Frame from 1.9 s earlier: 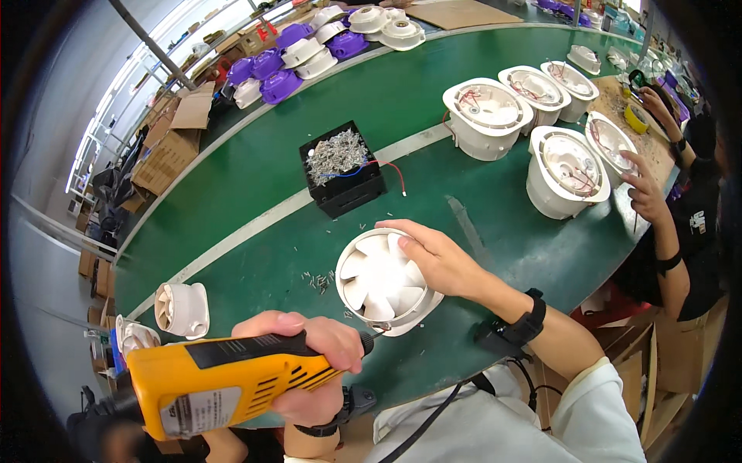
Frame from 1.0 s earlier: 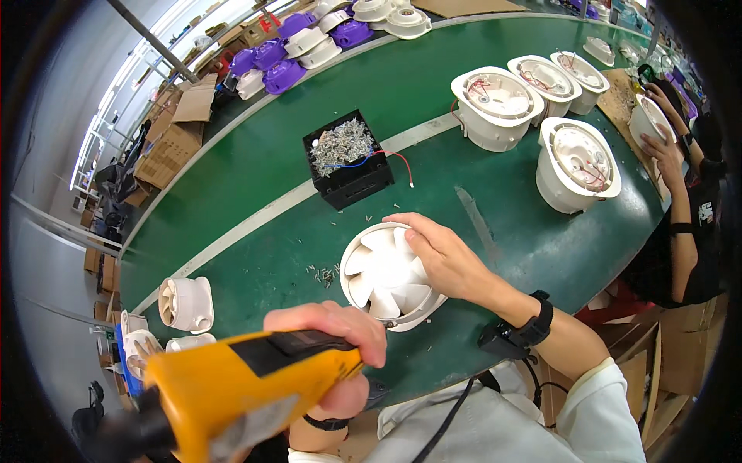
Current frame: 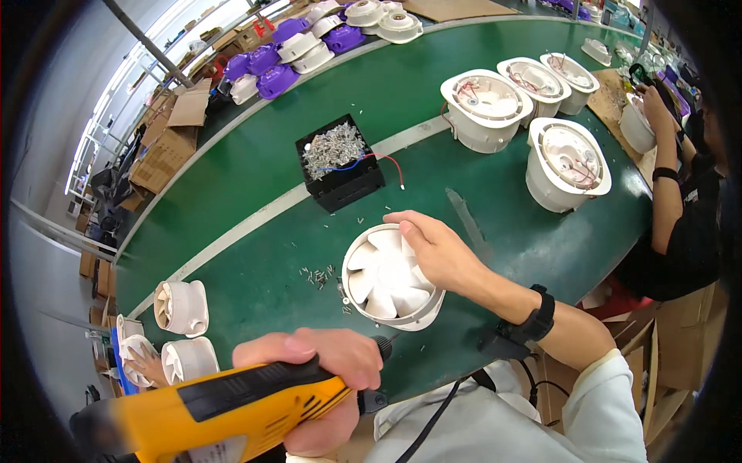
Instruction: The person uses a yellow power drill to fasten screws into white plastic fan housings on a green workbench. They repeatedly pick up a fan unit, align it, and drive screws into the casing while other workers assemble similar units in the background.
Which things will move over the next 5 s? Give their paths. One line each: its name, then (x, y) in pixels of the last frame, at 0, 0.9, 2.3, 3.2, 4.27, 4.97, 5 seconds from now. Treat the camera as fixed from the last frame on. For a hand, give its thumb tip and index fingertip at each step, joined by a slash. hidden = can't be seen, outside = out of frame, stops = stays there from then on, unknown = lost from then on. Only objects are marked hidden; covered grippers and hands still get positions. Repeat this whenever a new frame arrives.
yellow power drill: (232, 414) (315, 397) (196, 378) (199, 369) (262, 351) hidden hidden
white fan housing with white blades: (392, 277) (390, 278) (420, 234) (499, 211) (548, 164) stops
left hand: (282, 461)/(280, 340) (396, 426)/(379, 309) (209, 382)/(203, 326) (203, 409)/(188, 330) (272, 405)/(283, 348) (217, 389)/(232, 343) (217, 388)/(232, 342)
right hand: (403, 224)/(391, 222) (401, 228)/(388, 226) (449, 244)/(460, 195) (501, 268)/(488, 233) (229, 304)/(211, 287) (198, 350)/(194, 349) (198, 347)/(193, 346)

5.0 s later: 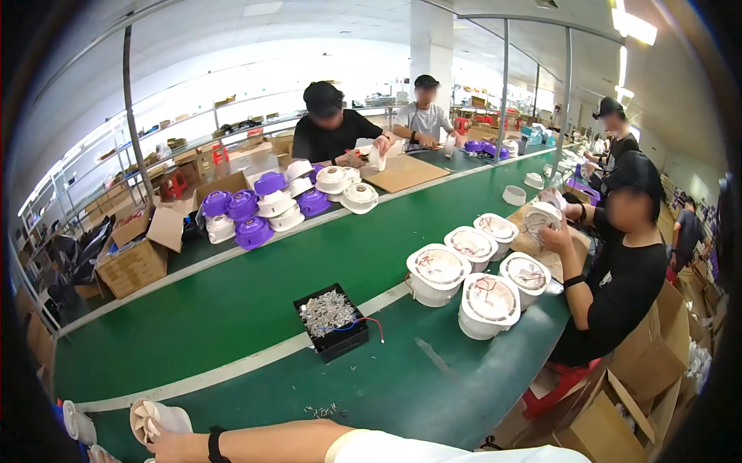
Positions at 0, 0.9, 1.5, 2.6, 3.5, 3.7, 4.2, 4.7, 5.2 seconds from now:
yellow power drill: hidden hidden outside (354, 435) (309, 435) (298, 448) (304, 458) (337, 450) (361, 448)
white fan housing with white blades: hidden (212, 434) (398, 399) (402, 388) (400, 387) (394, 386) (394, 396) stops
left hand: outside/(275, 461) outside outside (391, 442)/(355, 401) (344, 437)/(316, 399) (331, 450)/(299, 408) outside/(312, 419) (375, 458)/(346, 413) (411, 442)/(370, 411)
right hand: outside (245, 455)/(238, 448) (422, 414)/(416, 405) (408, 424)/(396, 362) (394, 426)/(394, 361) (387, 423)/(375, 365) (408, 423)/(376, 380) stops

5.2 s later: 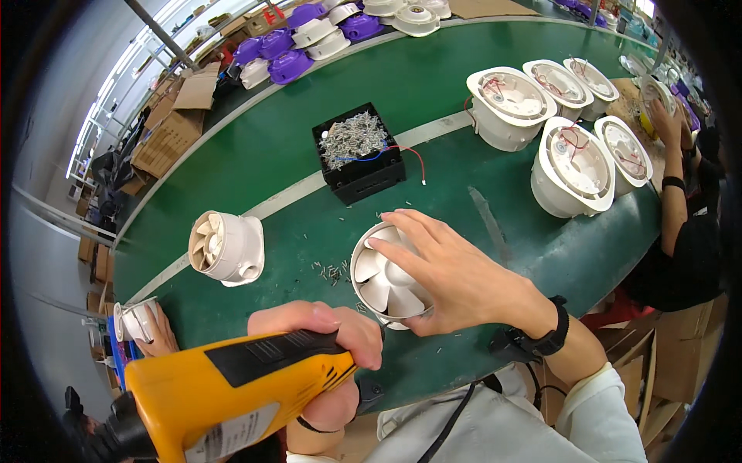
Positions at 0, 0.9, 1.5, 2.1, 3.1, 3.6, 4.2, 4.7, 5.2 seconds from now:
yellow power drill: (241, 388) (190, 347) (205, 354) (227, 329) (234, 283) (235, 280) (203, 290) (188, 329) (216, 354)
white fan housing with white blades: (393, 274) (389, 270) (394, 271) (393, 270) (394, 272) (394, 270) (395, 268) (406, 264) (411, 273)
left hand: (326, 411)/(310, 312) (205, 365)/(221, 280) (235, 386)/(261, 285) (310, 353)/(305, 275) (310, 311)/(312, 258) (316, 308)/(311, 256) (248, 305)/(249, 241) (217, 361)/(238, 262) (237, 406)/(279, 287)
right hand: (416, 314)/(385, 241) (398, 316)/(383, 229) (415, 308)/(388, 231) (413, 309)/(386, 232) (409, 308)/(385, 236) (408, 307)/(385, 236) (407, 306)/(383, 230) (412, 313)/(411, 220) (431, 313)/(400, 234)

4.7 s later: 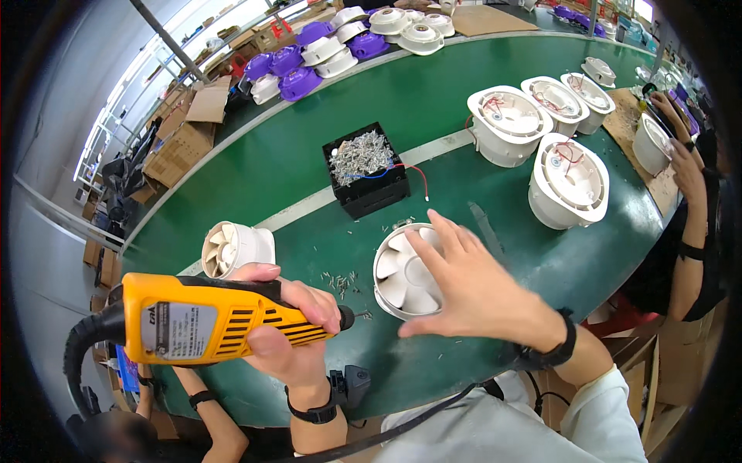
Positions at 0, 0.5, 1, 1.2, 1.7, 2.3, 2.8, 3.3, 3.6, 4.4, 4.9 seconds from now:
yellow power drill: (218, 319) (244, 341) (263, 311) (260, 324) (227, 321) (216, 322) (214, 324) (200, 373) (198, 379) (205, 377) (204, 378)
white fan housing with white blades: (412, 272) (416, 280) (416, 281) (414, 282) (414, 284) (422, 273) (425, 266) (444, 261) (437, 269) (485, 283) (499, 277)
left hand: (246, 345)/(264, 264) (262, 385)/(300, 286) (316, 345)/(337, 274) (321, 351)/(334, 275) (263, 339)/(271, 264) (257, 327)/(265, 251) (251, 331)/(258, 252) (219, 396)/(218, 315) (219, 398)/(215, 320) (230, 394)/(235, 317) (225, 398)/(234, 317)
right hand: (416, 317)/(416, 232) (435, 318)/(407, 245) (433, 317)/(408, 246) (430, 321)/(404, 249) (430, 316)/(411, 232) (461, 272)/(479, 241) (461, 254)/(468, 232) (491, 308)/(466, 309) (501, 315)/(499, 292) (537, 313)/(512, 291) (536, 315)/(528, 282)

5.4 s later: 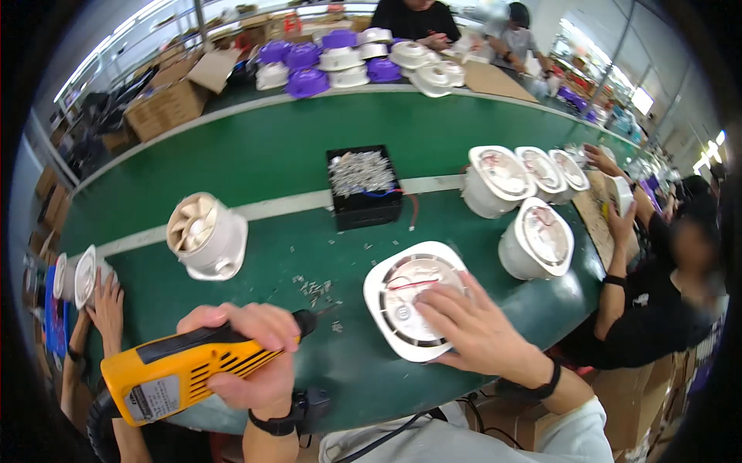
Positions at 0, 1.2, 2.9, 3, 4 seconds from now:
yellow power drill: (188, 368) (243, 374) (220, 348) (221, 348) (260, 340)
white fan housing with white blades: (417, 301) (543, 244) stops
white fan housing with beige blades: (208, 236) (208, 236) (397, 298) stops
left hand: (207, 391)/(212, 306) (295, 390)/(276, 322) (275, 382)/(270, 290) (274, 378)/(273, 287) (308, 376)/(298, 279)
right hand: (439, 358)/(422, 306) (353, 263)/(344, 234) (399, 334)/(411, 254) (398, 337)/(405, 256) (403, 336)/(391, 260)

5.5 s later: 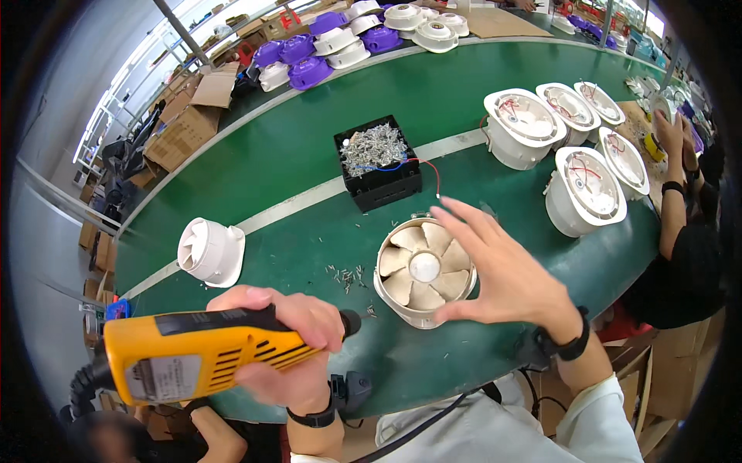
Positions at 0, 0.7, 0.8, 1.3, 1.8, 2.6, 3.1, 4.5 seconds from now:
yellow power drill: (209, 353) (298, 369) (303, 377) (235, 387) (231, 358) (277, 361) (275, 291) (261, 353)
left hand: (229, 390)/(254, 292) (370, 403)/(362, 292) (387, 393)/(380, 292) (301, 426)/(309, 291) (269, 387)/(282, 286) (342, 396)/(342, 283) (323, 326)/(330, 252) (302, 387)/(314, 284)
right hand: (437, 313)/(438, 215) (444, 309)/(433, 221) (443, 310)/(433, 223) (432, 305)/(387, 233) (450, 230)/(443, 209) (458, 230)/(448, 223) (461, 233)/(442, 214) (452, 246)/(430, 228)

